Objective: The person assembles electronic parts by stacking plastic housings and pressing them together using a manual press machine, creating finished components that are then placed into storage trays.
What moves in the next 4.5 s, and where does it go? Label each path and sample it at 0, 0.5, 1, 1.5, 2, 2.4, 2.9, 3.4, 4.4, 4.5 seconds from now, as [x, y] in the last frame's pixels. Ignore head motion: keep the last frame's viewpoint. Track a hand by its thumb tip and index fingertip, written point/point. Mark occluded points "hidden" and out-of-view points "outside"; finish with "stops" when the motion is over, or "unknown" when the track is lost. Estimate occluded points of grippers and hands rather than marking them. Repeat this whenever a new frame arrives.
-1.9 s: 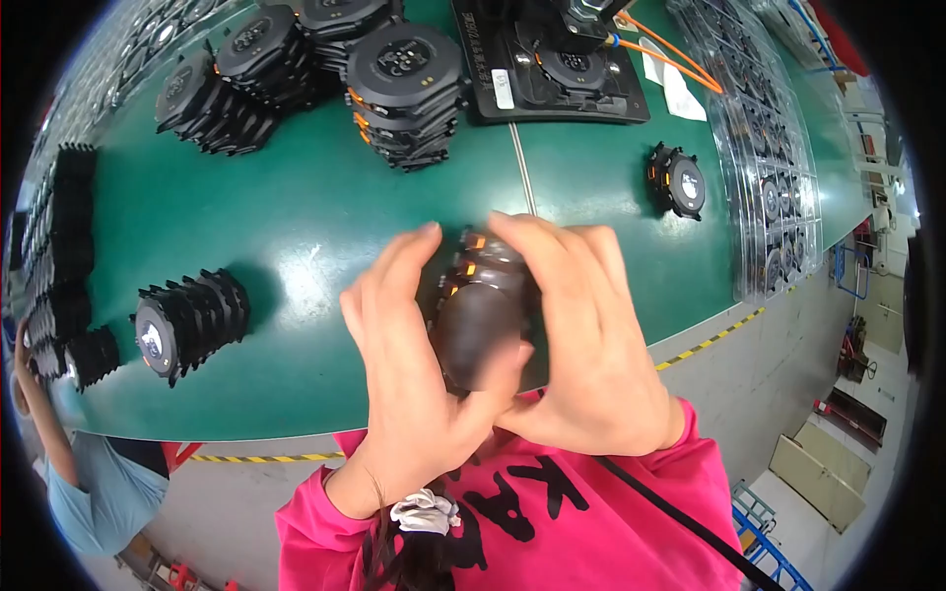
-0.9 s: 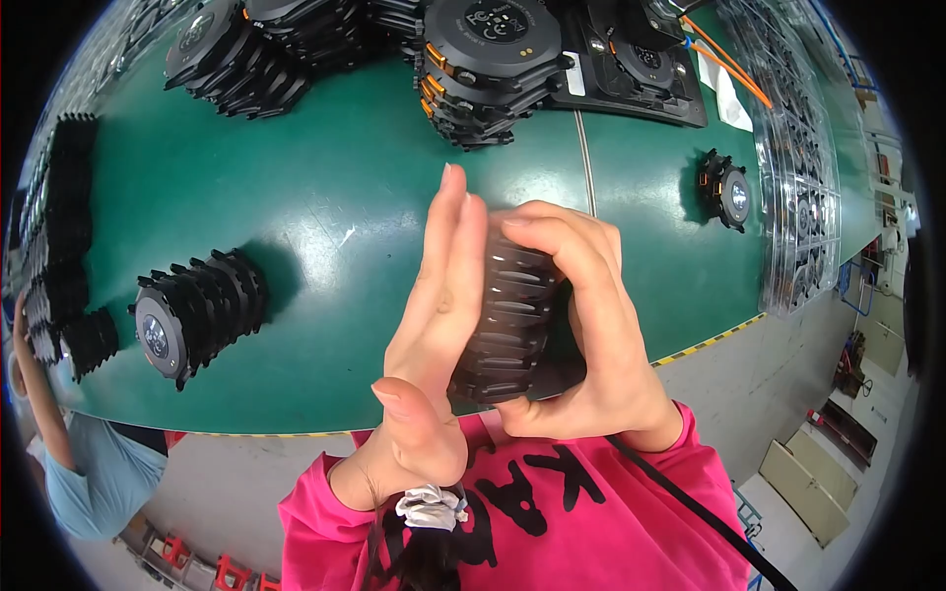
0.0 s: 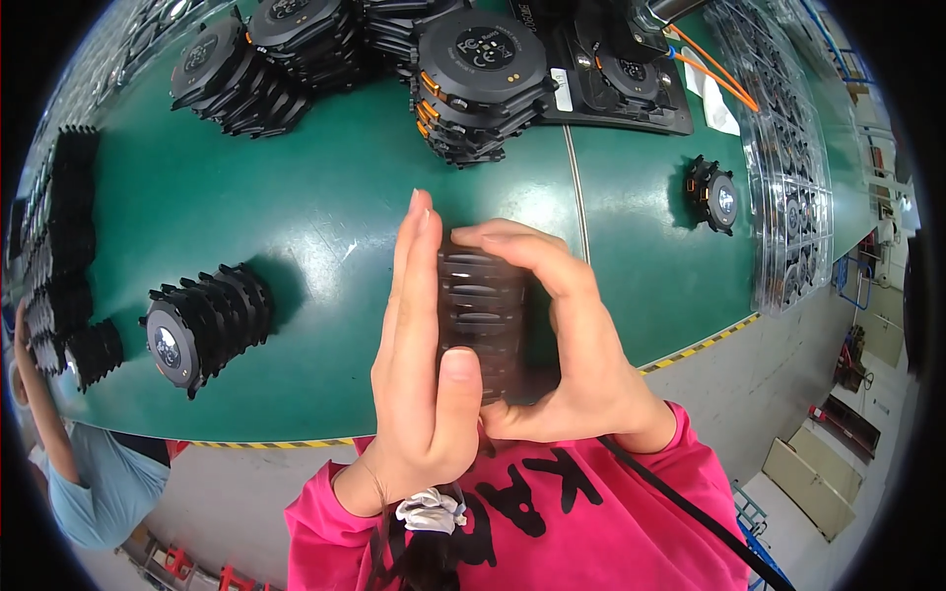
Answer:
stack of black watch housings: [483, 318] [405, 347] [399, 344] [403, 344] [401, 342] [408, 344] stops
left hand: [468, 342]/[423, 208] [356, 347]/[327, 248] [374, 395]/[297, 268] [360, 376]/[329, 253] [351, 377]/[319, 272] [351, 377]/[332, 275] [351, 377]/[333, 273] [356, 376]/[338, 269] [346, 366]/[332, 259] [346, 366]/[331, 259]
right hand: [478, 382]/[492, 229] [456, 362]/[382, 263] [430, 395]/[375, 262] [448, 394]/[374, 283] [445, 397]/[382, 276] [432, 412]/[400, 274] [437, 407]/[409, 273] [455, 390]/[400, 270] stops

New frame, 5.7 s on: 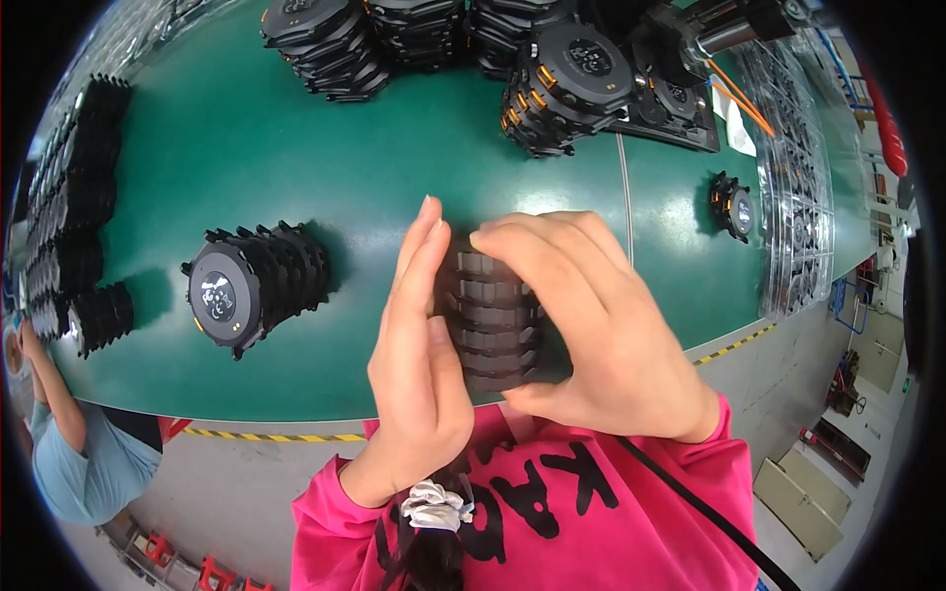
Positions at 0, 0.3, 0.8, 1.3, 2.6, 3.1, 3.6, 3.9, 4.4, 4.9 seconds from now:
stack of black watch housings: [495, 318] [453, 331] [482, 315] [480, 315] [478, 369] [496, 326] [445, 222] [446, 109] [478, 97] [478, 97]
stack of black watch housings: [256, 285] [256, 285] [256, 285] [256, 285] [256, 285] [256, 285] [256, 285] [256, 285] [277, 273] [488, 323]
left hand: [427, 318]/[436, 218] [471, 348]/[413, 226] [460, 341]/[421, 218] [463, 341]/[423, 223] [482, 369]/[441, 314] [466, 348]/[444, 234] [479, 241]/[414, 157] [487, 175]/[403, 91] [311, 363]/[226, 333] [473, 350]/[416, 268]
right hand: [517, 374]/[485, 239] [508, 344]/[454, 246] [473, 365]/[492, 208] [460, 375]/[477, 232] [502, 429]/[505, 424] [547, 377]/[498, 400] [536, 261]/[482, 264] [520, 135]/[481, 113] [345, 308]/[251, 302] [502, 340]/[493, 343]

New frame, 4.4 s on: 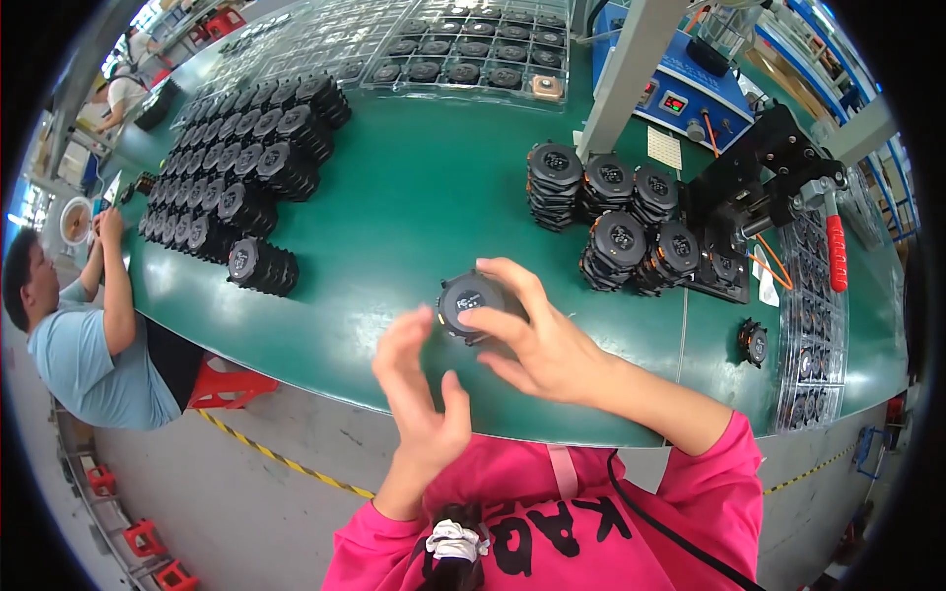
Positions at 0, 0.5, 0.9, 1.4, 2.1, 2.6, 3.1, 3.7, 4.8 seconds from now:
stack of black watch housings: [476, 312] [592, 381] [600, 386] [654, 385] [637, 391] [637, 391] [635, 389] [639, 390] [646, 373]
left hand: [454, 383]/[425, 333] [562, 411]/[556, 340] [567, 415]/[583, 348] [604, 425]/[658, 358] [590, 435]/[626, 368] [600, 440]/[627, 373] [600, 439]/[625, 376] [610, 442]/[620, 368] [628, 416]/[615, 345]
right hand: [492, 355]/[465, 319] [584, 407]/[598, 386] [596, 428]/[611, 397] [645, 419]/[677, 398] [634, 428]/[670, 400] [646, 425]/[669, 409] [646, 426]/[667, 419] [641, 429]/[672, 399] [650, 418]/[655, 346]

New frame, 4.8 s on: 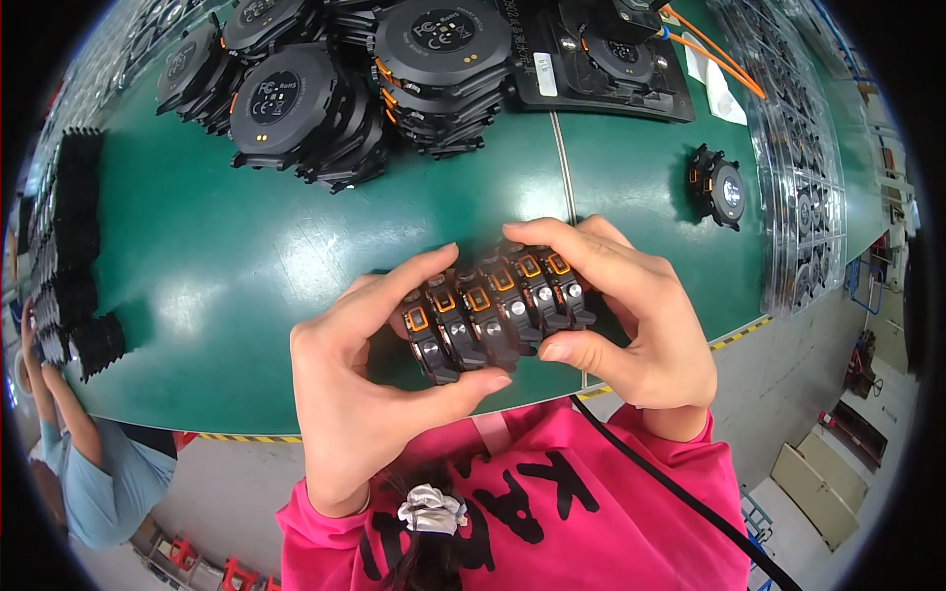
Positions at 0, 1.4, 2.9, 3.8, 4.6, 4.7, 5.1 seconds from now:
stack of black watch housings: [495, 309] [496, 311] [516, 372] [529, 381] [547, 392] [546, 390] [539, 382]
left hand: [497, 375]/[447, 255] [500, 377]/[447, 258] [487, 400]/[529, 384] [511, 413]/[540, 407] [517, 427]/[551, 425] [516, 423]/[551, 423] [511, 414]/[543, 413]
right hand: [534, 378]/[524, 234] [536, 379]/[523, 240] [557, 360]/[550, 338] [558, 357]/[561, 357] [560, 390]/[569, 379] [560, 386]/[568, 378] [560, 373]/[565, 367]

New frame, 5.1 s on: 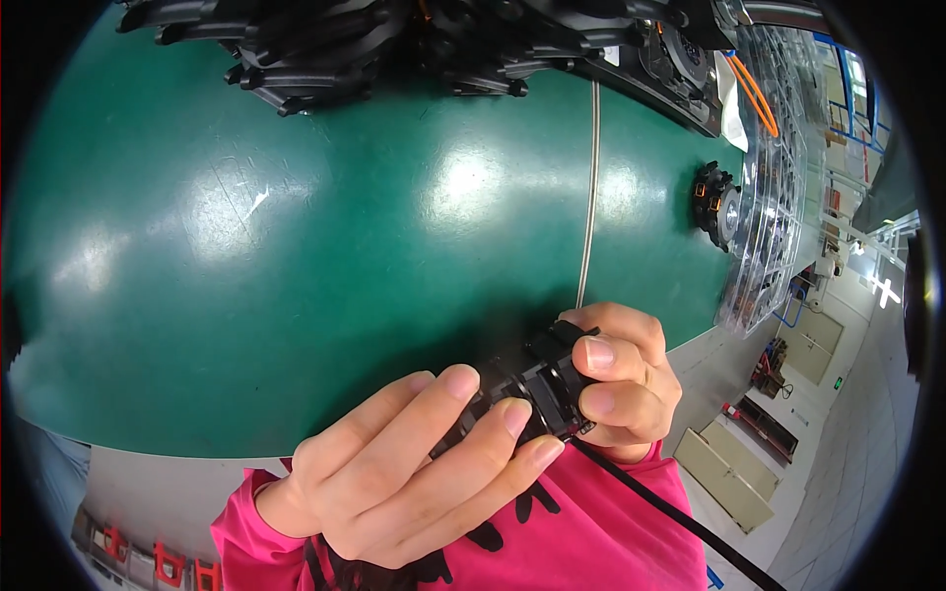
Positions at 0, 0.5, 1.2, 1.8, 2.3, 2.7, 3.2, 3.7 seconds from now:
stack of black watch housings: [517, 396] [527, 374] [479, 313] [370, 307] [354, 336] [349, 334] [333, 341] [259, 376]
left hand: [482, 432]/[534, 439] [469, 403]/[505, 374] [466, 378]/[419, 261] [437, 353]/[301, 235] [158, 530]/[291, 155] [112, 499]/[288, 161] [120, 501]/[269, 150] [164, 566]/[166, 184]
right hand: [534, 382]/[551, 381] [540, 360]/[563, 323] [479, 411]/[583, 239] [397, 364]/[460, 164] [378, 391]/[381, 182] [389, 385]/[369, 168] [385, 385]/[353, 172] [367, 392]/[239, 204]

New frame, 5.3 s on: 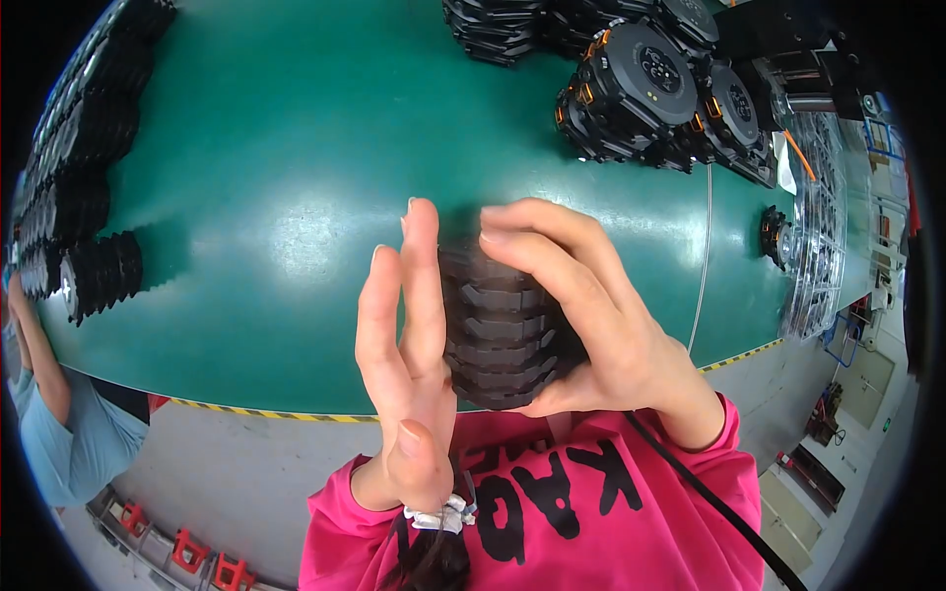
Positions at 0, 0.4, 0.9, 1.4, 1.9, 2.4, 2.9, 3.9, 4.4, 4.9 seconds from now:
stack of black watch housings: [503, 322] [501, 323] [499, 324] [498, 323] [505, 320] [537, 327] [504, 308] [533, 322] [560, 323] [554, 318]

